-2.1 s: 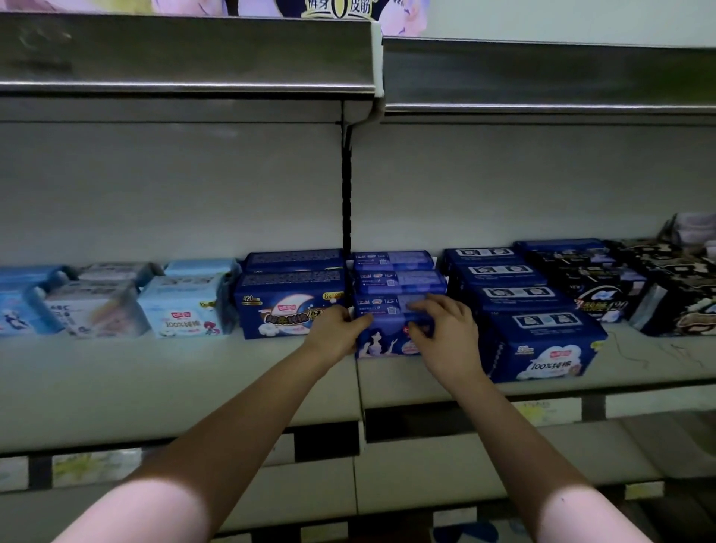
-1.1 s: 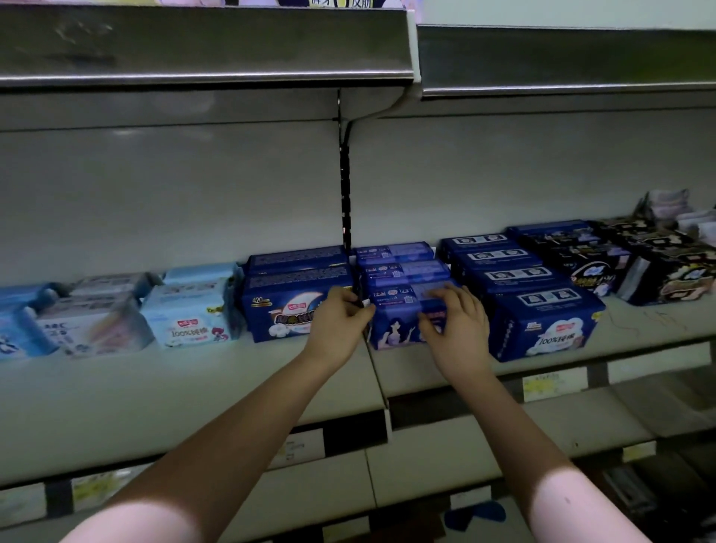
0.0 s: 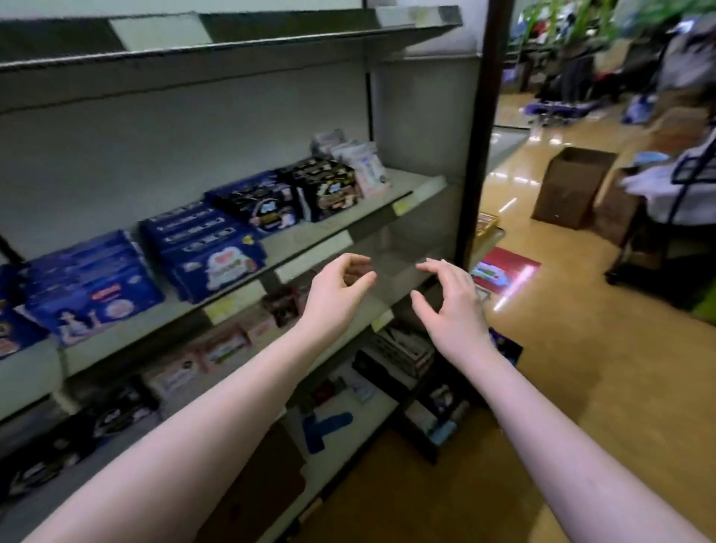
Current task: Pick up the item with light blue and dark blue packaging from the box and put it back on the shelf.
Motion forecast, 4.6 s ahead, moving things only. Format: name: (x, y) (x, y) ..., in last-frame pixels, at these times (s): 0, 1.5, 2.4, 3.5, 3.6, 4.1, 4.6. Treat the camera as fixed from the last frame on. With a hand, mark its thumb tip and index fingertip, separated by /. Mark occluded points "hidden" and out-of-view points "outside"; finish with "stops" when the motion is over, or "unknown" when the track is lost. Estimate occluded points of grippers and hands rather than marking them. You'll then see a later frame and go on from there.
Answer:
light blue cotton pad pack: hidden (459, 347) (451, 411) (428, 405) (428, 402) (425, 400) (432, 387)
dark blue 420 pad pack with moon design: hidden (449, 373) (449, 373) (446, 392) (445, 392) (442, 390) (456, 379)
left hand: (372, 271)/(372, 262) (441, 301)/(438, 303) (448, 414)/(444, 413) (412, 401)/(423, 402) (414, 393)/(422, 399) (414, 394)/(418, 396) (423, 380)/(425, 384)
right hand: (412, 293)/(416, 269) (481, 322)/(482, 316) (465, 401)/(464, 396) (446, 399)/(459, 401) (444, 402)/(454, 403) (439, 398)/(448, 400) (455, 387)/(468, 391)

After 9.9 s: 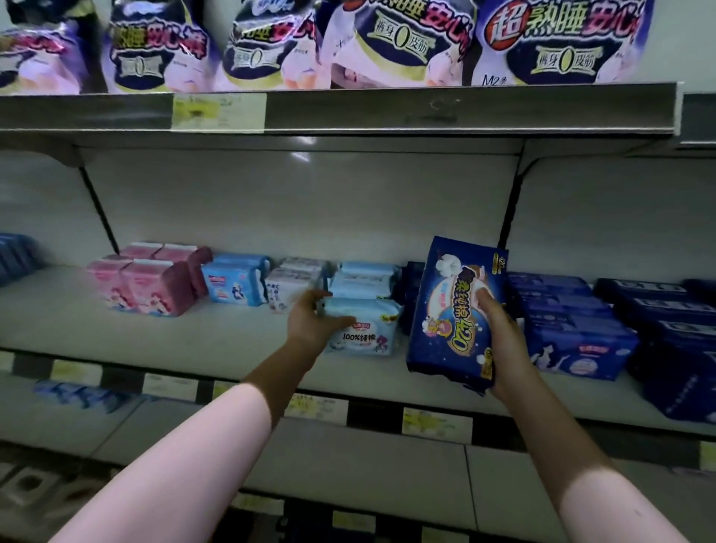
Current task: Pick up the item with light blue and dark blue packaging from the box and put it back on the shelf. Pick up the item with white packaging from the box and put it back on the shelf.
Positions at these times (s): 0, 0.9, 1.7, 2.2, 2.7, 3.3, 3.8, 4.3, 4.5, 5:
light blue cotton pad pack: (362, 326) (357, 316) (351, 315) stops
dark blue 420 pad pack with moon design: (456, 313) (463, 318) (494, 312) (541, 335) (501, 349) (472, 303) (470, 334) (462, 334) (461, 331) (455, 334)
left hand: (355, 318)/(333, 298) (347, 310)/(329, 291) (365, 285)/(343, 246) (451, 298)/(432, 262) (506, 321)/(494, 274) (437, 276)/(416, 259) (443, 314)/(419, 303) (429, 321)/(408, 304) (427, 319)/(408, 303) (426, 317)/(413, 292)
right hand: (474, 293)/(463, 293) (475, 302)/(469, 306) (520, 297)/(492, 296) (563, 320)/(554, 320) (499, 348)/(513, 314) (529, 301)/(553, 291) (519, 334)/(536, 312) (501, 332)/(520, 313) (499, 333)/(519, 313) (506, 358)/(522, 338)

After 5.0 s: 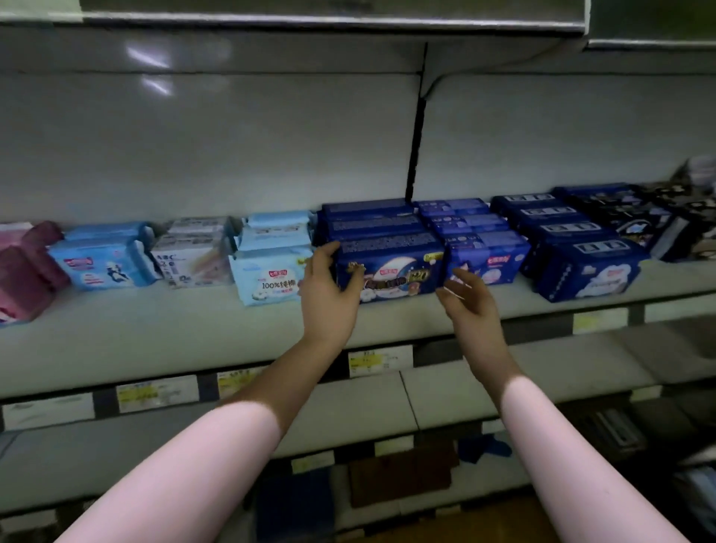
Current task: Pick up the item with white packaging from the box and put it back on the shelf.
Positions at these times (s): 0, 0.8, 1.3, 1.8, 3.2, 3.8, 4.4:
white ABC pad pack: hidden hidden (629, 524) (629, 524) (610, 515) (682, 502) outside
white ABC pad pack: hidden hidden hidden outside (655, 540) outside outside
left hand: (359, 266)/(340, 243) (658, 418)/(648, 395) outside outside (621, 523)/(581, 509) (699, 501)/(648, 489) outside
right hand: (439, 290)/(449, 269) outside outside outside (648, 539)/(666, 533) outside outside

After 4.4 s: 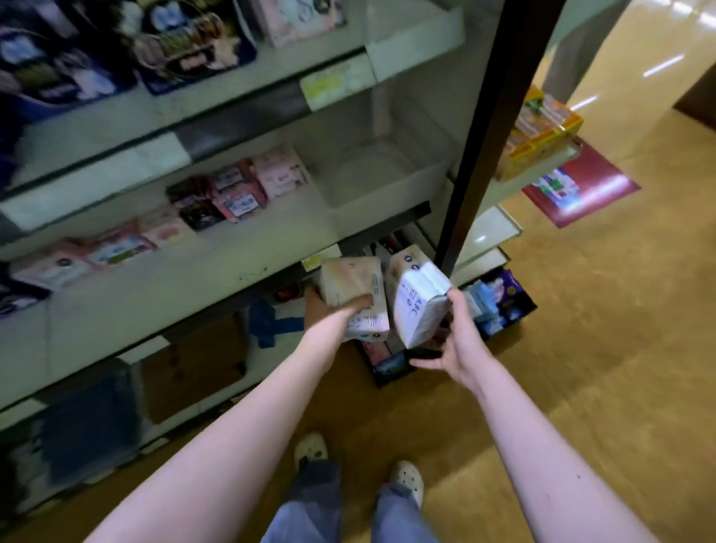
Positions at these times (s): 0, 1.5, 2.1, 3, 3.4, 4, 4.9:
white ABC pad pack: (355, 296) hidden hidden hidden hidden hidden outside
white ABC pad pack: (417, 296) outside hidden hidden outside outside outside

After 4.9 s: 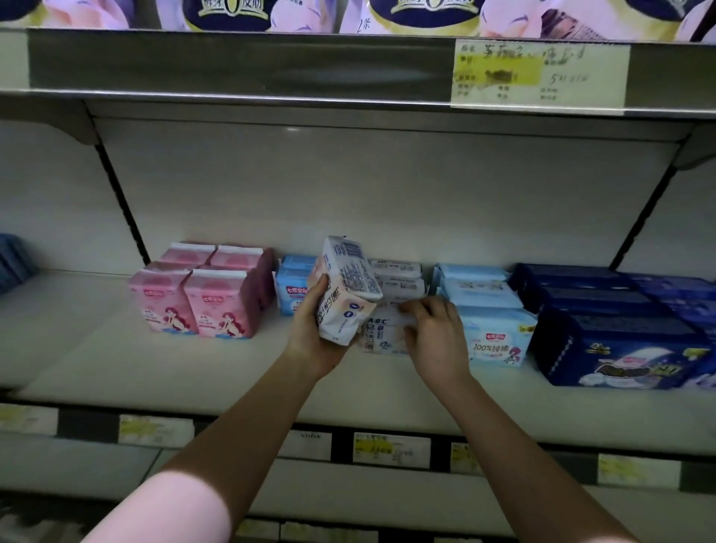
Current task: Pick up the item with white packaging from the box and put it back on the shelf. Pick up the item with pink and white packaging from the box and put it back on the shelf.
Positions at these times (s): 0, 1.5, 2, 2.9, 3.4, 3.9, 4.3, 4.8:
white ABC pad pack: (345, 290) (394, 410) (392, 355) (394, 349) (424, 383) hidden hidden hidden
left hand: (337, 274)/(359, 279) (423, 413)/(404, 339) (406, 368)/(359, 315) (409, 348)/(354, 301) (558, 406)/(544, 375) outside outside outside
right hand: (415, 341)/(405, 314) (404, 400)/(428, 343) (420, 369)/(434, 339) (438, 337)/(449, 318) (636, 434)/(635, 402) outside outside outside

